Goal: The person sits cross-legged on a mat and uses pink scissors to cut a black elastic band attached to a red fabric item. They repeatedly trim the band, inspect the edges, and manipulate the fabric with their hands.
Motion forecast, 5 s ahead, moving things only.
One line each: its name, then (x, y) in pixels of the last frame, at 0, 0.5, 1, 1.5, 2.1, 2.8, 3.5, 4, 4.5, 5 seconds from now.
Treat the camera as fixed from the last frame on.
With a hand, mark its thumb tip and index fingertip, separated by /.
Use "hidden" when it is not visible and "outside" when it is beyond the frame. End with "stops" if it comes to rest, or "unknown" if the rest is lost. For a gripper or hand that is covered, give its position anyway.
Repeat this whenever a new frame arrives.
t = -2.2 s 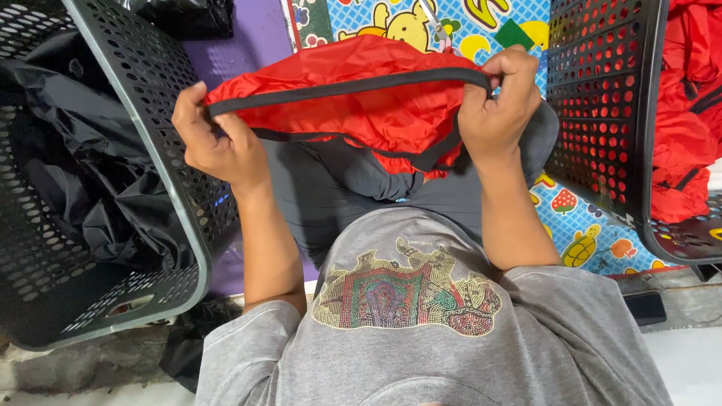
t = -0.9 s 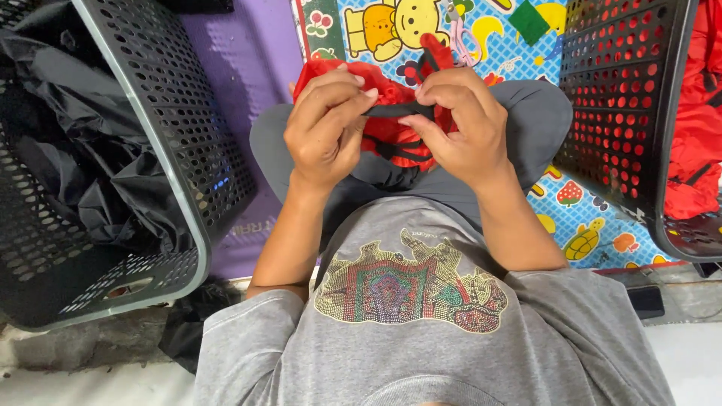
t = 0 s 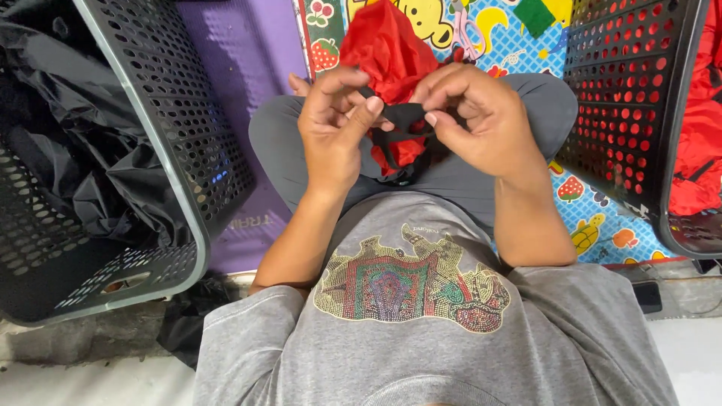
red fabric cover with black elastic band: (389, 79) (355, 46) (361, 46) (383, 56) (383, 65) (384, 89) (397, 122) (396, 130) (394, 131) (403, 128)
left hand: (376, 104)/(361, 76) (349, 85)/(351, 71) (353, 82)/(347, 67) (369, 107)/(334, 49) (371, 116)/(356, 67) (385, 112)/(369, 74) (371, 109)/(375, 113) (383, 121)/(378, 108) (382, 108)/(372, 94) (391, 119)/(389, 113)
right hand: (432, 121)/(436, 107) (392, 123)/(410, 99) (368, 133)/(377, 105) (384, 148)/(391, 139) (409, 115)/(416, 101) (417, 114)/(407, 86) (412, 120)/(403, 108) (409, 108)/(411, 99) (407, 117)/(420, 107) (398, 114)/(397, 119)

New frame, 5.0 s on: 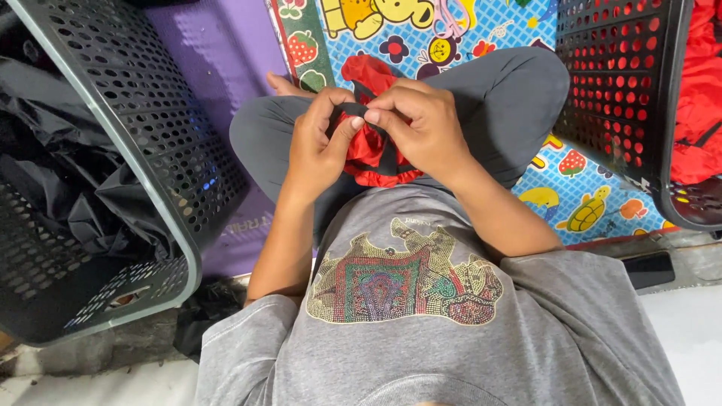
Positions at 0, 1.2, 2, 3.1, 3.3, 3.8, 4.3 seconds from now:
red fabric cover with black elastic band: (375, 124) (366, 125) (370, 118) (359, 128) (349, 128) (347, 140) (348, 147)
pink-handled scissors: (447, 9) (447, 9) (447, 9) outside (410, 72) (398, 133) (395, 133)
left hand: (361, 116)/(358, 110) (343, 109)/(337, 97) (341, 106)/(322, 90) (325, 104)/(303, 82) (322, 106)/(297, 85) (325, 112)/(301, 87) (325, 114)/(303, 94)
right hand: (367, 110)/(367, 116) (385, 87)/(381, 95) outside (445, 42)/(434, 14) (437, 141)/(443, 88) (449, 173)/(445, 138) (449, 167)/(447, 139)

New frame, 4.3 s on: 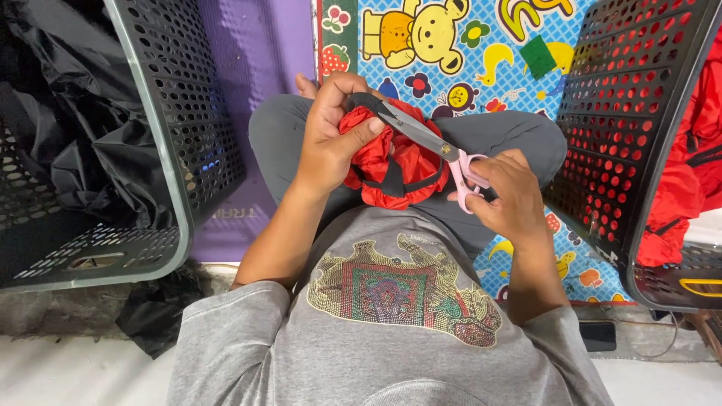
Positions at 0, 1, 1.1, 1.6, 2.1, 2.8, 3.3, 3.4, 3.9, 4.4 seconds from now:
red fabric cover with black elastic band: (395, 156) (395, 164) (396, 165) (395, 162) (393, 155) (389, 166) (385, 166) (385, 166) (391, 157) (399, 91)
pink-handled scissors: (447, 152) (444, 158) (444, 157) (456, 157) (448, 156) (445, 162) (443, 165) (443, 165) (489, 140) (498, 106)
left hand: (382, 122)/(367, 98) (384, 130)/(370, 105) (383, 130)/(369, 105) (379, 130)/(368, 101) (388, 133)/(380, 112) (380, 137)/(373, 121) (381, 146)/(377, 127) (382, 145)/(378, 127) (384, 159)/(373, 116) (401, 126)/(401, 152)
right hand: (465, 199)/(471, 172) (462, 202)/(465, 175) (462, 201)/(466, 175) (455, 208)/(471, 174) (460, 205)/(473, 175) (470, 201)/(467, 180) (470, 203)/(468, 186) (469, 204)/(467, 186) (459, 199)/(478, 169) (420, 158)/(453, 134)

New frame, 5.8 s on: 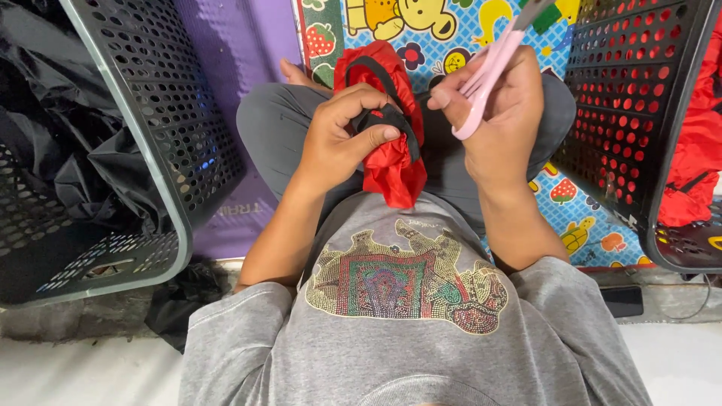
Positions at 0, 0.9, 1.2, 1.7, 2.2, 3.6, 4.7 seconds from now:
red fabric cover with black elastic band: (386, 124) (387, 127) (391, 127) (380, 114) (371, 111) (367, 123) (365, 128)
pink-handled scissors: (508, 43) (443, 67) (445, 59) (478, 79) (449, 120) (473, 122) (492, 114)
left hand: (398, 135)/(394, 116) (397, 135)/(395, 113) (391, 133)/(393, 113) (369, 107)/(370, 93) (366, 103)/(363, 92) (360, 104)/(361, 99) (358, 106)/(363, 102)
right hand: (440, 94)/(479, 66) (399, 127)/(437, 90) (409, 113)/(440, 87) (446, 151)/(482, 94) (471, 176)/(481, 136) (491, 180)/(501, 143) (501, 157)/(512, 139)

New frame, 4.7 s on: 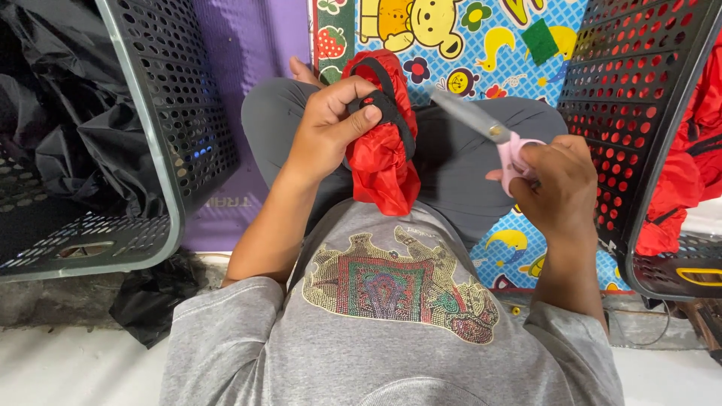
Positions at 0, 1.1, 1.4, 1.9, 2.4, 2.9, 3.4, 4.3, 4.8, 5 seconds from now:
pink-handled scissors: (498, 134) (459, 140) (468, 143) (453, 140) (463, 134) (456, 149) (461, 144) (473, 146) (491, 137) (488, 144)
right hand: (501, 176)/(514, 159) (480, 176)/(486, 170) (471, 182)/(490, 171) (474, 178)/(479, 162) (478, 171)/(487, 164) (470, 187)/(481, 169) (484, 173)/(489, 165) (484, 186)/(504, 171) (496, 180)/(517, 170) (495, 187)/(513, 163)

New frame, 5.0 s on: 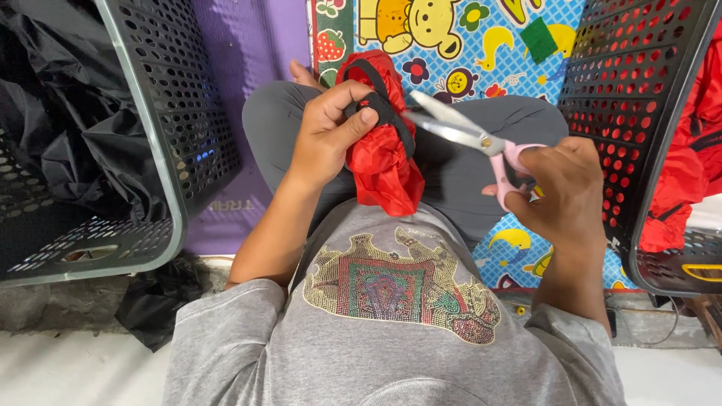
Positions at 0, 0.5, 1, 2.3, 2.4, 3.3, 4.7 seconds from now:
red fabric cover with black elastic band: (381, 133) (381, 131) (381, 128) (395, 120) (393, 121) (392, 118) (422, 148)
pink-handled scissors: (486, 143) (463, 146) (472, 142) (527, 54) (517, 35) (481, 28) (495, 67)
left hand: (374, 114)/(377, 107) (378, 111)/(386, 111) (383, 114)/(390, 114) (378, 124)/(381, 118) (373, 123)/(374, 116) (366, 108)/(374, 97) (393, 123)/(399, 130)
right hand: (494, 186)/(511, 162) (492, 178)/(492, 177) (481, 185)/(493, 172) (515, 107)/(521, 87) (514, 77)/(518, 71) (482, 64)/(486, 63) (450, 147)/(449, 145)

